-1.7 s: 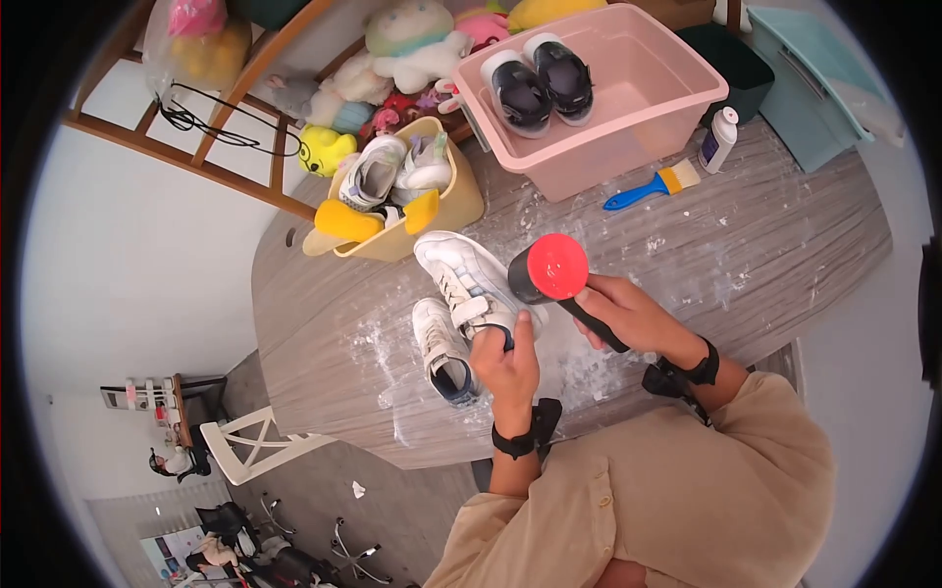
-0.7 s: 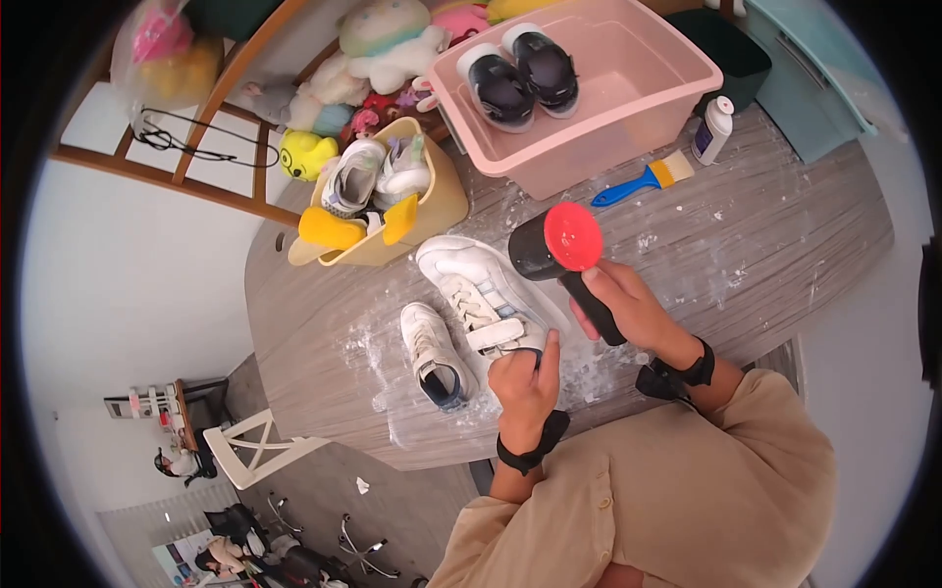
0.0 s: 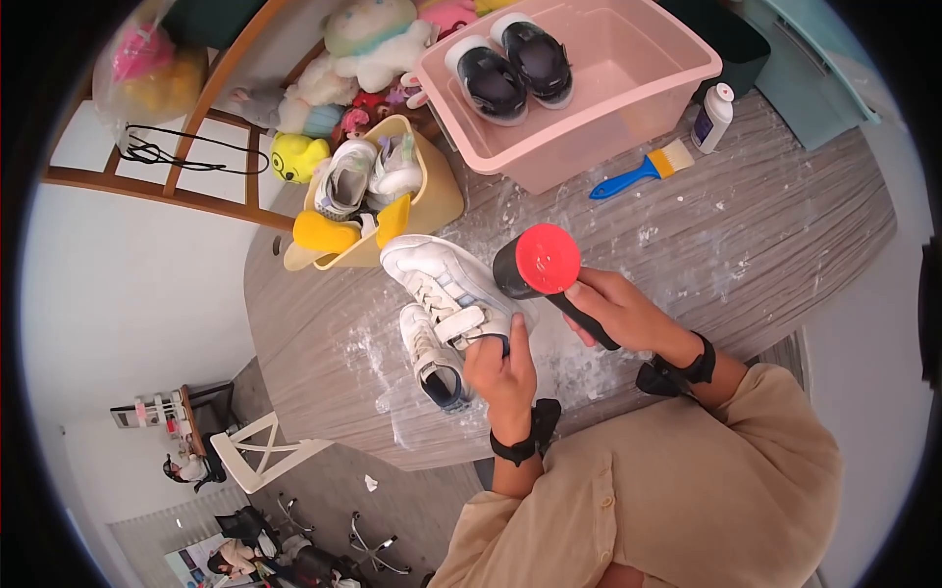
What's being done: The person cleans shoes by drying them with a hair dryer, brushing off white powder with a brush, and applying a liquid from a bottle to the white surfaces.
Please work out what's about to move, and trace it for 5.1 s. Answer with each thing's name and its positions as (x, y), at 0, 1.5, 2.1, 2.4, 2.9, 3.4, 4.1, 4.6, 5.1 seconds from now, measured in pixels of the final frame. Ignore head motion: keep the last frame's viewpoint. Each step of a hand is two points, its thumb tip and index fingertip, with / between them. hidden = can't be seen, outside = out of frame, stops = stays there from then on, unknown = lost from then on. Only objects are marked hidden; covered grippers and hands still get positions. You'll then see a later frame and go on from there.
black and red hair dryer: (545, 270) (552, 299) (552, 322) (556, 325) (551, 318) (551, 299) (538, 325) (547, 307) (567, 274)
white sneaker with blue heel: (449, 294) (419, 329) (404, 336) (407, 336) (391, 333) (399, 318) (416, 335) (422, 351) (439, 341)
left hand: (520, 317)/(513, 344) (485, 335)/(427, 323) (482, 345)/(446, 342) (489, 352)/(442, 340) (482, 357)/(457, 343) (491, 362)/(486, 351) (469, 344)/(422, 334) (491, 393)/(395, 345) (458, 373)/(425, 352)
right hand: (570, 285)/(560, 306) (589, 321)/(561, 330) (589, 344)/(561, 326) (587, 347)/(563, 332) (585, 336)/(567, 332) (592, 321)/(570, 335) (576, 344)/(549, 323) (579, 331)/(558, 324) (592, 299)/(564, 302)

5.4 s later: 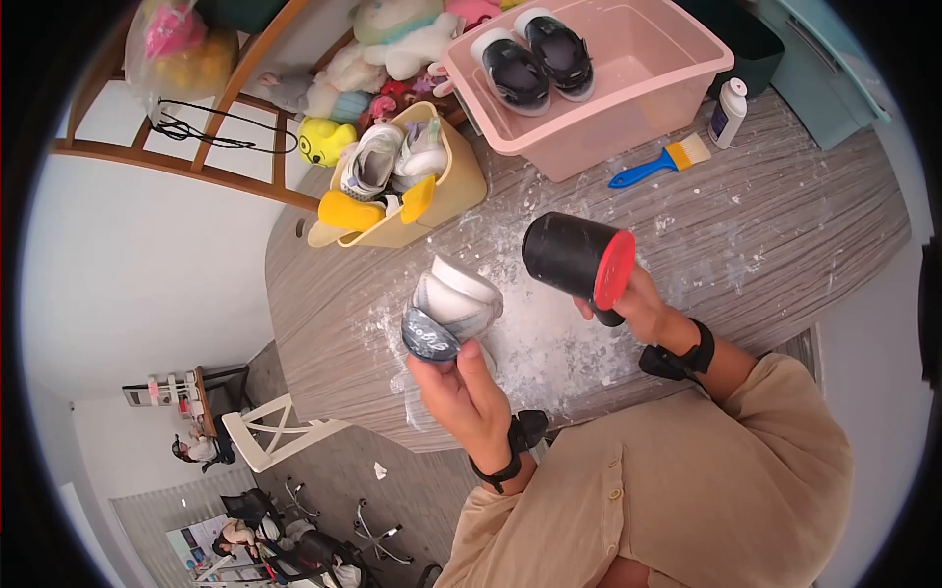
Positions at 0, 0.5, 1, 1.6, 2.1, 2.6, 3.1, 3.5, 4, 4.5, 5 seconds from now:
black and red hair dryer: (580, 262) (563, 326) (560, 332) (555, 327) (553, 313) (556, 280) (563, 254) (558, 253) (567, 252) (559, 276) (556, 299)
white sneaker with blue heel: (452, 309) (457, 315) (458, 316) (457, 312) (458, 311) (462, 309) (483, 313) (471, 315) (478, 302) (469, 295) (470, 298)
left hand: (465, 339)/(436, 323) (480, 327)/(436, 320) (475, 330)/(433, 321) (477, 321)/(452, 327) (481, 320)/(458, 316) (482, 320)/(464, 324) (514, 324)/(494, 323) (501, 323)/(483, 319) (506, 312)/(491, 309) (489, 303)/(472, 307) (490, 302)/(460, 288)
right hand: (603, 294)/(580, 291) (587, 348)/(565, 314) (585, 349)/(564, 310) (580, 346)/(561, 305) (581, 338)/(560, 298) (584, 305)/(568, 304) (595, 257)/(587, 288) (588, 254)/(586, 291) (599, 264)/(585, 287) (589, 305)/(576, 293) (590, 327)/(569, 294)

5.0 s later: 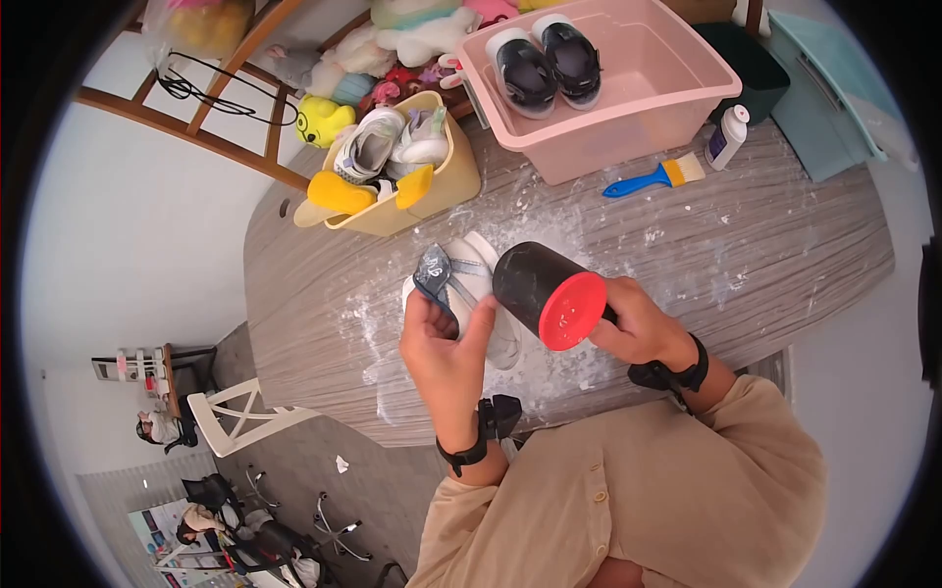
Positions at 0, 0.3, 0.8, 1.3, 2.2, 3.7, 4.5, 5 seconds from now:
black and red hair dryer: (551, 295) (553, 285) (567, 271) (569, 268) (562, 258) (553, 270) (552, 277) (554, 280)
white sneaker with blue heel: (465, 287) (470, 284) (466, 279) (482, 286) (500, 298) (506, 309) (499, 299) (479, 288)
left hand: (485, 292)/(455, 275) (490, 317)/(466, 302) (502, 325)/(476, 303) (502, 316)/(475, 303) (506, 297)/(481, 302) (493, 291)/(475, 300) (485, 283)/(474, 283) (463, 281)/(452, 275)
right hand: (583, 325)/(563, 292) (584, 319)/(563, 286) (593, 307)/(574, 280) (595, 303)/(582, 294) (585, 282)/(573, 280) (581, 297)/(569, 279) stops

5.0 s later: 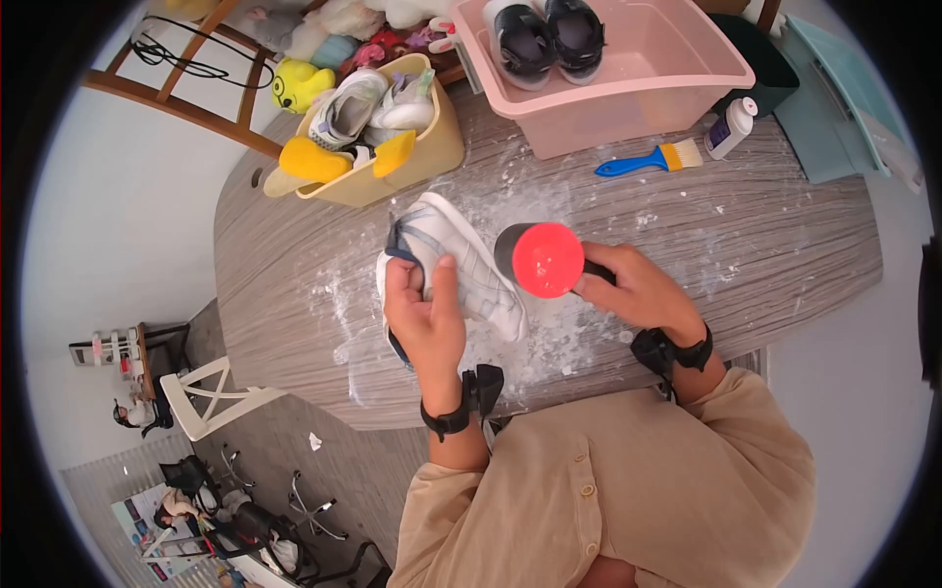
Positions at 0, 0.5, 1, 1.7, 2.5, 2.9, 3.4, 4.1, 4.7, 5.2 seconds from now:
black and red hair dryer: (545, 260) (547, 245) (540, 259) (545, 257) (544, 262) (549, 281) (540, 262) (564, 306) (582, 242) (573, 232)
white sneaker with blue heel: (462, 266) (487, 279) (479, 274) (448, 263) (458, 270) (439, 271) (441, 272) (432, 264) (425, 256) (425, 259)
left hand: (445, 259)/(432, 251) (476, 264)/(460, 275) (467, 255)/(455, 266) (428, 251)/(419, 249) (446, 260)/(435, 264) (431, 263)/(421, 269) (439, 264)/(425, 270) (410, 250)/(409, 254) (459, 285)/(409, 251) (456, 284)/(420, 265)
right hand: (578, 284)/(569, 267) (574, 273)/(562, 260) (571, 285)/(563, 264) (574, 280)/(567, 273) (569, 282)/(567, 285) (572, 298)/(575, 307) (563, 280)/(562, 290) (584, 325)/(581, 333) (616, 242)/(575, 272) (611, 228)/(571, 260)

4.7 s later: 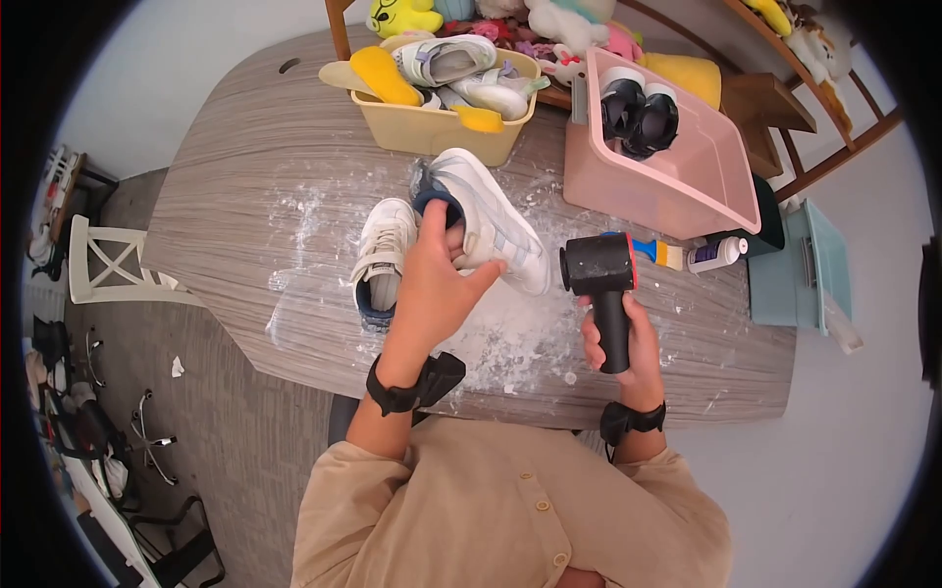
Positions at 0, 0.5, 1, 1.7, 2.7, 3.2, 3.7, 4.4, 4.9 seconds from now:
black and red hair dryer: (602, 279) (603, 268) (606, 272) (602, 297) (609, 290) (604, 311) (613, 306) (632, 289) (678, 293)
white sneaker with blue heel: (486, 219) (491, 221) (484, 218) (480, 229) (486, 235) (480, 229) (489, 242) (517, 244) (548, 256)
left hand: (505, 260)/(468, 206) (505, 258)/(483, 223) (503, 246)/(476, 210) (490, 237)/(460, 210) (492, 235)/(464, 212) (481, 227)/(462, 211) (487, 237)/(462, 217) (500, 241)/(488, 214) (508, 250)/(534, 237)
right hand: (630, 291)/(583, 300) (636, 278)/(587, 289) (639, 284)/(592, 293) (632, 315)/(595, 330) (635, 309)/(594, 311) (627, 332)/(595, 346) (632, 331)/(600, 334) (639, 315)/(615, 309) (692, 325)/(646, 307)

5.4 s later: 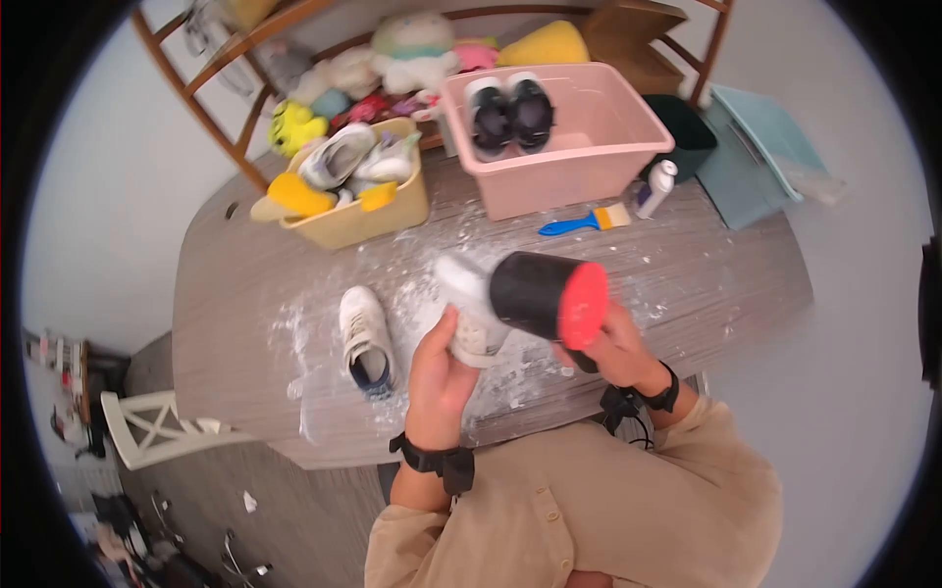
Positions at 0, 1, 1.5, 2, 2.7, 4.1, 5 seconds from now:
black and red hair dryer: (551, 301) (478, 316) (500, 280) (536, 272) (695, 188) (679, 206) (679, 206)
white sneaker with blue heel: (471, 306) (488, 268) (519, 322) (519, 322) (519, 322) (515, 305) (585, 287)
left hand: (439, 309)/(459, 290) (447, 326)/(458, 301) (440, 333)/(491, 312) (388, 325)/(423, 300) (439, 327)/(451, 315) (346, 379)/(346, 371) (372, 375)/(365, 365)
right hand: (573, 332)/(556, 335) (498, 350)/(501, 301) (525, 305)/(518, 265) (550, 306)/(546, 263) (700, 213)/(715, 195) (517, 321)/(519, 278) (604, 300)/(602, 265)

